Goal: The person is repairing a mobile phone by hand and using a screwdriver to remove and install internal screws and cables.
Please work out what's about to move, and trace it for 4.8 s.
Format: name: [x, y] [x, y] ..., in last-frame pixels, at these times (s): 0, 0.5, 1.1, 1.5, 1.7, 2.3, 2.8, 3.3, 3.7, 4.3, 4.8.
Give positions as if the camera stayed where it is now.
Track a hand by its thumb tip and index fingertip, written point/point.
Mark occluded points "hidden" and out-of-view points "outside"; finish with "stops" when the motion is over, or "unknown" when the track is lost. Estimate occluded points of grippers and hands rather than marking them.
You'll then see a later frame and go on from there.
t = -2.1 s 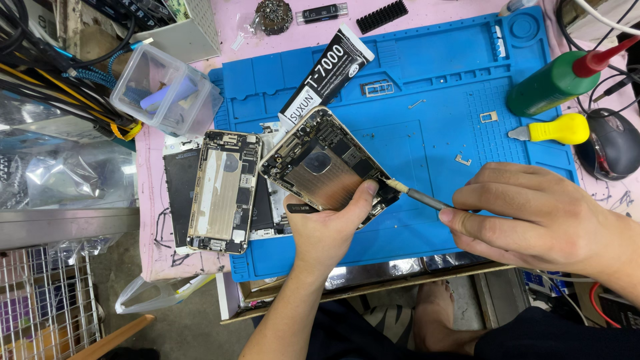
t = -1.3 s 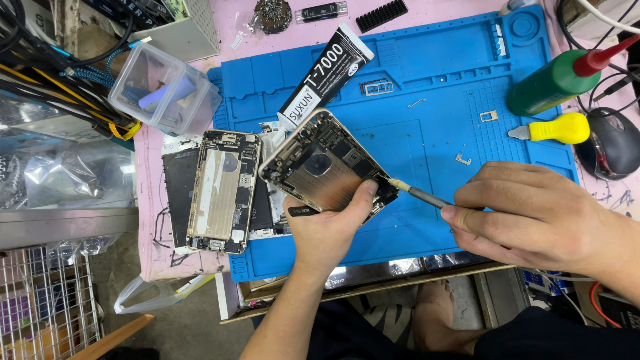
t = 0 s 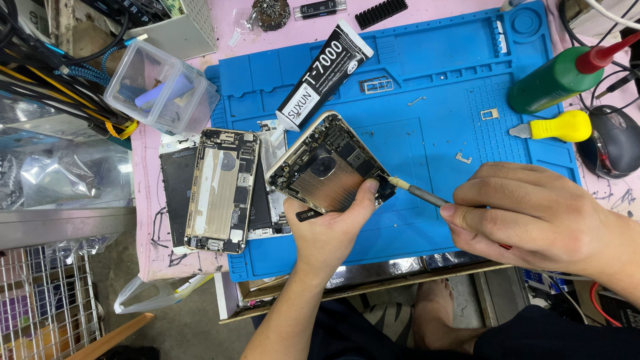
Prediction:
gray precision screwdriver with red cap: [438, 203] [435, 202] [438, 202] [425, 200] [428, 201] [456, 172] [448, 173] stops
black tweezers: [309, 215] [313, 215] [309, 211] [307, 209] [306, 211] [287, 203] [292, 202] stops
left hand: [373, 186]/[366, 174] [373, 185]/[366, 176] [372, 185]/[367, 174] [371, 184]/[366, 174] [371, 185]/[366, 174] [363, 186]/[351, 174] [365, 185]/[354, 172] stops
right hand: [445, 217]/[457, 209] [438, 220]/[451, 206] [439, 216]/[459, 202] [439, 217]/[439, 198] [437, 216]/[442, 201] [466, 178]/[460, 167] [454, 182]/[450, 171] [451, 182]/[447, 172] [453, 187]/[452, 173] [451, 191]/[450, 173] [451, 194]/[450, 175]

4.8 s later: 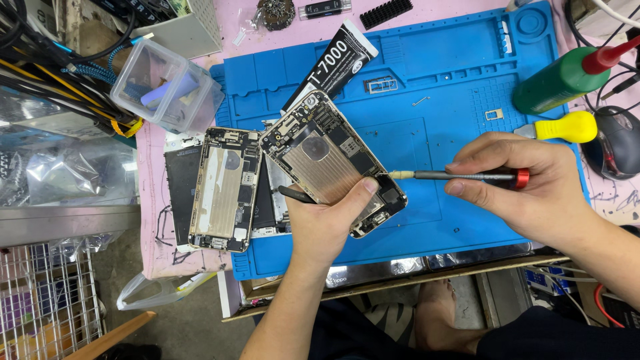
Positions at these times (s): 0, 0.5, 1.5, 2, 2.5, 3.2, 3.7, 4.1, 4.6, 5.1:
gray precision screwdriver with red cap: [454, 176] [454, 175] [454, 174] [453, 174] [453, 172] [457, 175] [453, 187] [449, 210] [451, 212] [461, 176]
black tweezers: [296, 195] [296, 193] [296, 193] [296, 192] [296, 193] [297, 197] [305, 205] [321, 228] [305, 216] [296, 202]
left hand: [370, 183]/[358, 166] [370, 182]/[358, 167] [371, 181]/[359, 168] [371, 181]/[358, 166] [371, 180]/[357, 165] [369, 181]/[357, 167] [373, 183]/[368, 173] [379, 186]/[371, 173] [372, 184]/[364, 174] [371, 186]/[361, 174]
right hand: [457, 193]/[457, 174] [454, 193]/[454, 178] [455, 193]/[455, 174] [454, 191]/[453, 174] [455, 191]/[455, 174] [455, 191]/[457, 175] [455, 197]/[457, 184] [437, 213]/[450, 199] [439, 217]/[457, 198] [472, 170]/[468, 186]

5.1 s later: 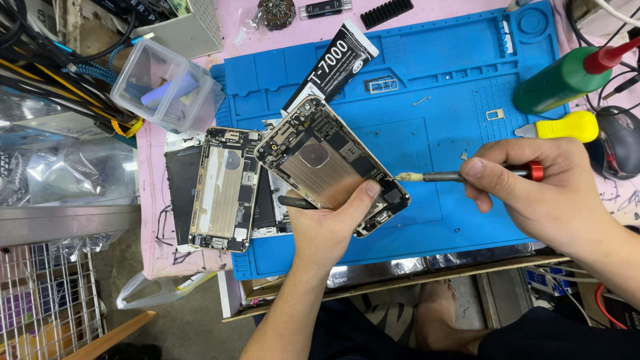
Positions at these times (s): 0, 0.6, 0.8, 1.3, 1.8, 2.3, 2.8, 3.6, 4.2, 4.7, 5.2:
opened gold phone chassis: [332, 167] [335, 165] [335, 165] [335, 164] [333, 165] [331, 165] [339, 165] [375, 170] [377, 167] stops
gray precision screwdriver with red cap: [462, 176] [455, 174] [455, 173] [454, 172] [453, 172] [456, 179] [466, 181] [522, 166] [505, 161] [483, 174] [477, 178]
black tweezers: [296, 202] [298, 197] [298, 197] [297, 197] [295, 198] [294, 198] [303, 194] [356, 161] [344, 163] [349, 221] [356, 224]
left hand: [372, 186]/[361, 173] [372, 185]/[359, 169] [372, 185]/[359, 167] [371, 184]/[360, 168] [371, 184]/[359, 170] [368, 182]/[356, 167] [374, 182]/[363, 169] [393, 195]/[351, 156] [387, 193]/[347, 136] [404, 204]/[397, 179] [400, 192]/[398, 185]
right hand: [472, 170]/[468, 186] [462, 161]/[459, 187] [462, 161]/[457, 186] [460, 162]/[456, 184] [462, 164]/[458, 183] [457, 184]/[462, 171] [462, 189]/[475, 164] [507, 173]/[529, 151] [502, 173]/[505, 153] [491, 177]/[484, 172] [482, 187]/[478, 176]

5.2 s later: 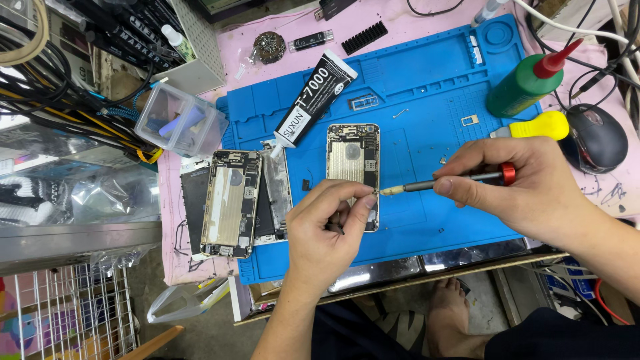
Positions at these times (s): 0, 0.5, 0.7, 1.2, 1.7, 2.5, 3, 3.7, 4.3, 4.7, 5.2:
gray precision screwdriver with red cap: [442, 183] [445, 192] [443, 199] [445, 174] [425, 163] [407, 172] [408, 167] [411, 158] [407, 165] [417, 162] [414, 164]
black tweezers: [334, 227] [347, 229] [350, 227] [338, 218] [363, 240] [369, 236] [370, 237] [364, 231] [365, 231] stops
left hand: [371, 198]/[368, 192] [375, 203]/[373, 197] [373, 206]/[374, 200] [380, 208]/[377, 193] [366, 220]/[368, 201] [376, 223]/[370, 208] stops
right hand: [446, 190]/[444, 181] [442, 206]/[445, 189] [441, 217]/[440, 197] [445, 189]/[472, 143] [422, 177]/[431, 130] [403, 187]/[400, 141] [404, 178]/[403, 127] [409, 166]/[412, 120] [403, 176]/[404, 125] [415, 172]/[417, 125] [412, 176]/[411, 130]

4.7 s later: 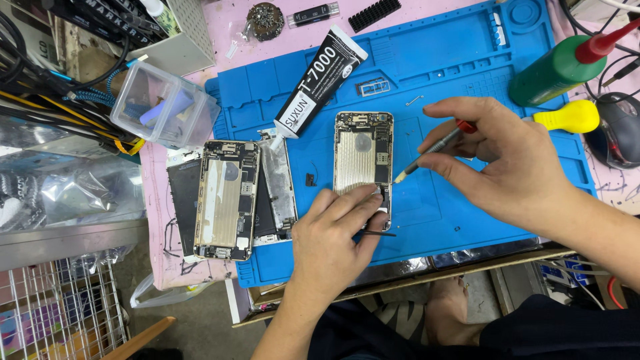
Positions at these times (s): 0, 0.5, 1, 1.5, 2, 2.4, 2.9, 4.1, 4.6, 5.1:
gray precision screwdriver with red cap: [432, 152] [428, 155] [426, 154] [431, 152] [423, 163] stops
right hand: [429, 164]/[434, 110] [425, 168]/[427, 115] [424, 168]/[424, 113] [431, 161]/[427, 107] [425, 171]/[422, 129] [424, 173]/[421, 131] [426, 174]/[422, 132] [429, 179]/[426, 138] stops

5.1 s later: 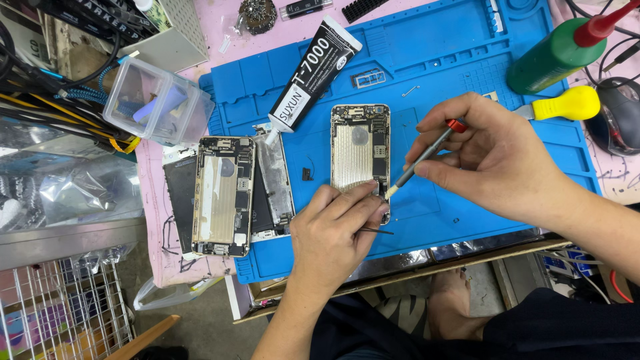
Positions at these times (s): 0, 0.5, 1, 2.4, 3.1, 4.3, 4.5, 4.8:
gray precision screwdriver with red cap: [423, 160] [422, 160] [422, 161] [423, 166] [423, 179] [429, 152] [426, 158] [426, 157]
black tweezers: [376, 231] [376, 230] [375, 231] [374, 232] [373, 231] [386, 238] [388, 238] [383, 241]
left hand: [386, 208]/[379, 199] [385, 207]/[378, 198] [387, 207]/[378, 198] [380, 209]/[379, 198] [380, 208]/[379, 197] [381, 218]/[389, 198] stops
right hand: [427, 171]/[425, 130] [427, 172]/[428, 131] [427, 172]/[427, 133] [427, 179]/[426, 142] [430, 193]/[429, 170] [429, 168]/[430, 135] [424, 173]/[422, 143] [423, 172]/[421, 142]

